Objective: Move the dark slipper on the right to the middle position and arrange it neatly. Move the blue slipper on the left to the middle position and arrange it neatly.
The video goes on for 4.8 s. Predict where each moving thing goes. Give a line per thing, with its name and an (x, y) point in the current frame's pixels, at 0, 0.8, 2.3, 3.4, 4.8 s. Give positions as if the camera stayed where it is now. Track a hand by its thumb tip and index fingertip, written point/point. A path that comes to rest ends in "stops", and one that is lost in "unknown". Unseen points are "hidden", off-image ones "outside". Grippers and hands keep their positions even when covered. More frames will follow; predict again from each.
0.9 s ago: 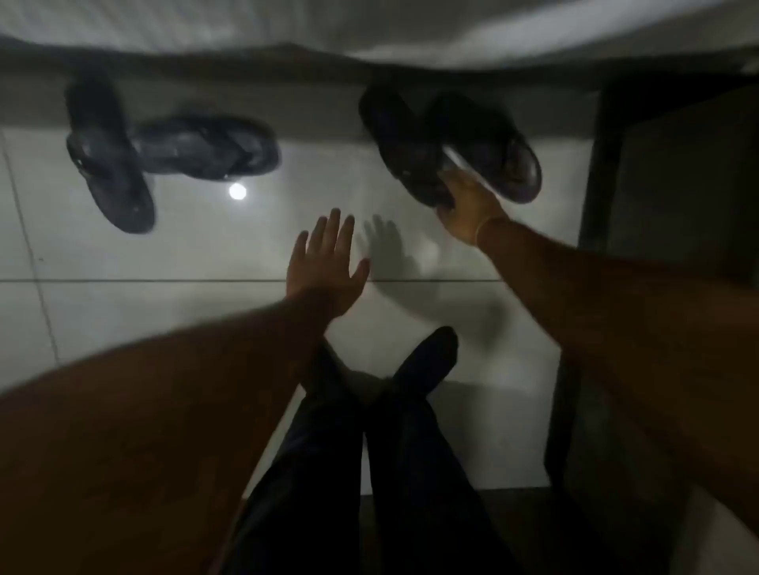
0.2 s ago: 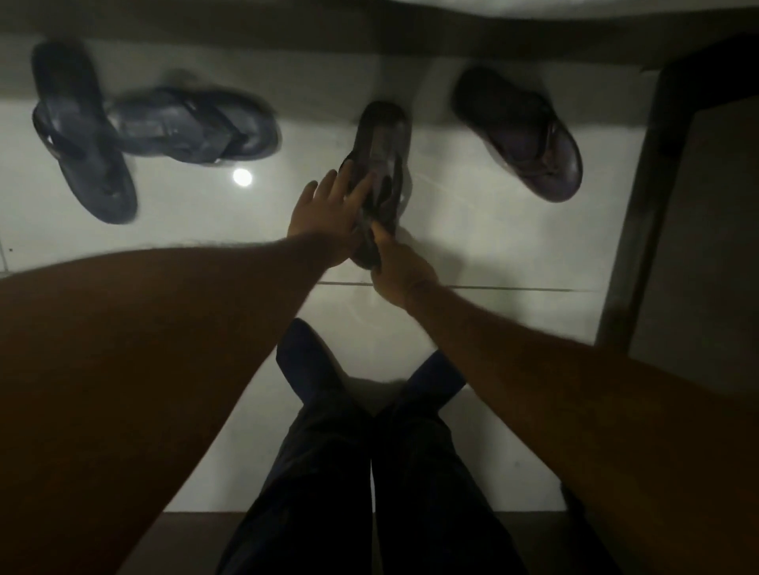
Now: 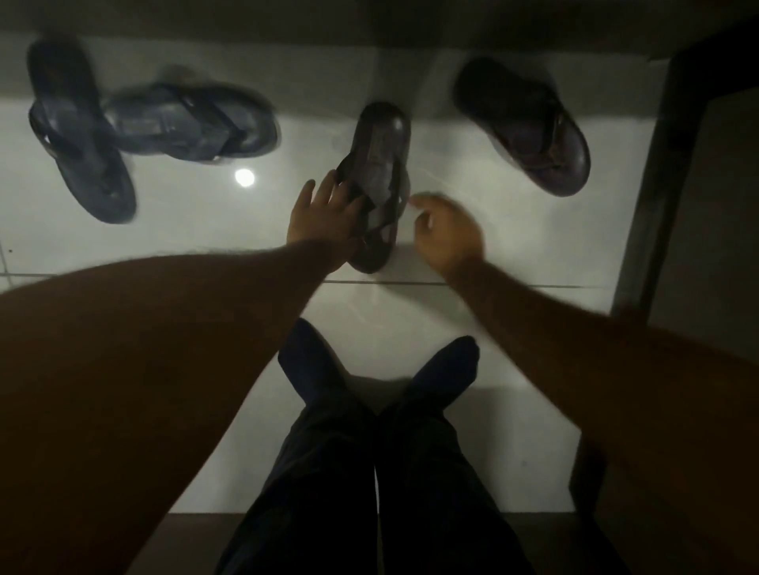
dark brown flip-flop: (376, 184) (360, 192) (361, 200) (360, 186) (360, 186)
dark brown flip-flop: (523, 126) (449, 179) (414, 202) (409, 188) (409, 188)
blue flip-flop: (81, 130) (81, 130) (81, 130) (81, 130) (89, 188)
blue flip-flop: (192, 121) (192, 121) (192, 121) (181, 124) (175, 188)
left hand: (359, 236)/(365, 190) (352, 251)/(350, 204) (358, 259)/(341, 193) (56, 257)/(11, 203) (84, 249)/(84, 206)
right hand: (421, 217)/(409, 204) (444, 212)/(463, 184) (415, 224)/(439, 200) (165, 185)/(186, 139) (114, 227)/(148, 224)

